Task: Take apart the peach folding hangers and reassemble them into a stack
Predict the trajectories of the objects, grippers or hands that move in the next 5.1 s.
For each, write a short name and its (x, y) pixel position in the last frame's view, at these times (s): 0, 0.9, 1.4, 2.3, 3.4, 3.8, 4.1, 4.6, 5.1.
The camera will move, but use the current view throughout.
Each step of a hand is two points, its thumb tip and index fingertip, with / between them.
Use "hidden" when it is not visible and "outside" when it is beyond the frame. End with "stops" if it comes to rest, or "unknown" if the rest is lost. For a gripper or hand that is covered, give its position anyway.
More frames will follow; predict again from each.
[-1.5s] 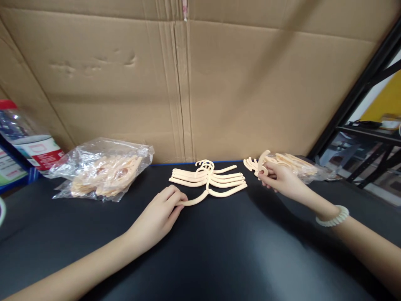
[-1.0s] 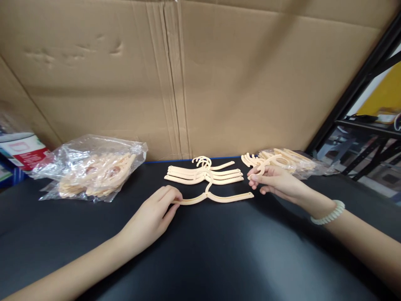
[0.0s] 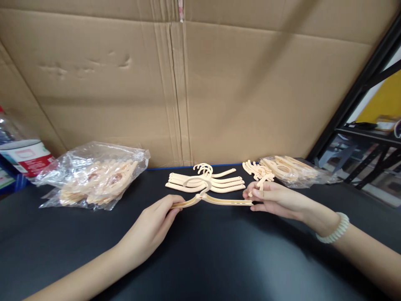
peach folding hanger body: (202, 196) (200, 193) (200, 194) (201, 187) (199, 179) (194, 178) (200, 187) (205, 209) (203, 213)
peach hooked hanger end piece: (263, 182) (261, 181) (256, 179) (259, 179) (261, 178) (261, 178) (261, 184) (263, 203) (265, 209)
left hand: (179, 209)/(184, 206) (179, 209)/(184, 205) (178, 208)/(184, 204) (178, 208)/(184, 205) (179, 209)/(182, 204) (173, 204)/(179, 199) (169, 201)/(174, 197) (175, 222)/(183, 223) (168, 224)/(172, 228)
right hand: (252, 192)/(251, 194) (252, 188)/(256, 191) (248, 191)/(252, 195) (247, 192)/(251, 194) (246, 189)/(249, 191) (261, 178)/(256, 174) (261, 183)/(255, 181) (261, 204)/(262, 203) (264, 211)/(267, 208)

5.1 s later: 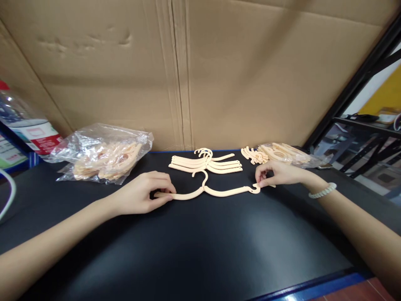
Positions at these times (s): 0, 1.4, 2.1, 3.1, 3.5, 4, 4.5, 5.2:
left hand: (172, 195)/(175, 198) (172, 188)/(163, 190) (173, 178)/(160, 180) (175, 180)/(162, 182) (175, 180)/(162, 183) (173, 176)/(171, 175) (179, 174)/(184, 171) (177, 171)/(178, 172)
right hand: (257, 187)/(260, 186) (258, 190)/(263, 188) (257, 176)/(259, 178) (255, 176)/(259, 178) (255, 176)/(260, 178) (258, 166)/(258, 169) (258, 159)/(250, 163) (255, 155)/(250, 157)

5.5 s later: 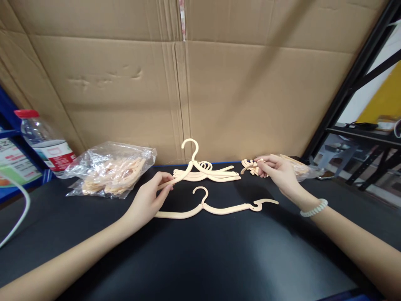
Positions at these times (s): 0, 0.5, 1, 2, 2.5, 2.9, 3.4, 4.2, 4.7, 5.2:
peach folding hanger body: (192, 162) (194, 166) (200, 176) (200, 182) (201, 184) (199, 178) (201, 180) (201, 183) (202, 181) (201, 175)
peach hooked hanger end piece: (253, 165) (247, 158) (255, 163) (245, 172) (246, 169) (254, 166) (250, 167) (247, 171) (248, 168) (252, 168)
left hand: (174, 183)/(174, 181) (176, 187)/(180, 183) (179, 190)/(182, 188) stops
right hand: (257, 161)/(255, 162) (248, 170)/(249, 169) (243, 178)/(245, 179) (240, 184)/(245, 185) (239, 187)/(247, 185) (242, 179)/(250, 178) (243, 177)/(244, 181) (237, 180)/(244, 183) (238, 180)/(244, 182) (240, 177)/(246, 180)

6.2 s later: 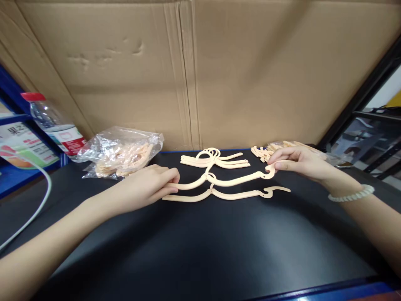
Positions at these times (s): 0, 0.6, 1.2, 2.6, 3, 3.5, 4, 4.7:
peach folding hanger body: (212, 190) (212, 190) (212, 190) (212, 190) (212, 190) (212, 190) (212, 190) (213, 180)
peach hooked hanger end piece: (271, 191) (271, 191) (271, 191) hidden hidden hidden hidden (266, 177)
peach folding hanger body: (206, 176) (213, 201) (213, 195) (214, 186) stops
peach hooked hanger end piece: (271, 170) (274, 198) (272, 193) (282, 182) (281, 180) (274, 181) (268, 182) (267, 181)
left hand: (177, 187)/(171, 190) (184, 202)/(179, 206) (184, 199)/(178, 206) (191, 193)/(195, 189) (190, 194)/(195, 189) (187, 189)/(194, 179) (176, 184)/(179, 180) (177, 187)/(180, 185)
right hand: (272, 168)/(269, 166) (273, 196)/(274, 195) (269, 191)/(277, 189) (239, 193)/(239, 190) (239, 192)/(239, 188) (250, 174)/(244, 163) (261, 173)/(257, 165) (254, 187)/(250, 182)

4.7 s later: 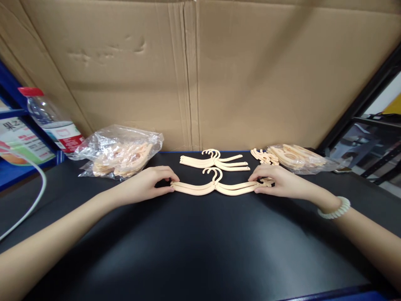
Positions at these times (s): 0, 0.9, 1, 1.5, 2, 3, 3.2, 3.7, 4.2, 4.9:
left hand: (176, 188)/(179, 186) (176, 187)/(179, 186) (176, 187)/(179, 186) (176, 187)/(179, 186) (176, 187)/(179, 186) (175, 189)/(178, 188) (174, 190)/(176, 190) (172, 184)/(175, 181) (173, 179)/(174, 179) (179, 179)/(181, 171)
right hand: (254, 190)/(250, 184) (253, 189)/(252, 186) (253, 189)/(253, 186) (253, 188)/(253, 185) (252, 188)/(253, 186) (254, 190)/(252, 187) (253, 191)/(252, 188) (270, 153)/(268, 157) (274, 152)/(278, 153) (272, 153)/(277, 154)

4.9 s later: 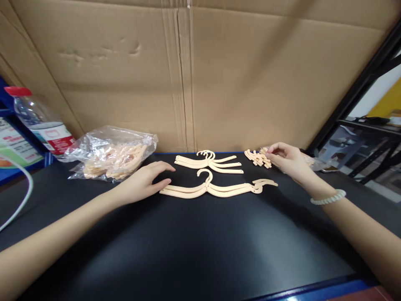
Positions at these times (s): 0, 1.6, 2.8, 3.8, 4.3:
peach folding hanger body: (208, 165) (204, 150) (205, 159) (208, 163) (209, 165)
peach hooked hanger end piece: hidden hidden (257, 143) (257, 160) (255, 161)
left hand: (172, 179)/(175, 172) (174, 165)/(172, 165) (176, 175)/(167, 179) stops

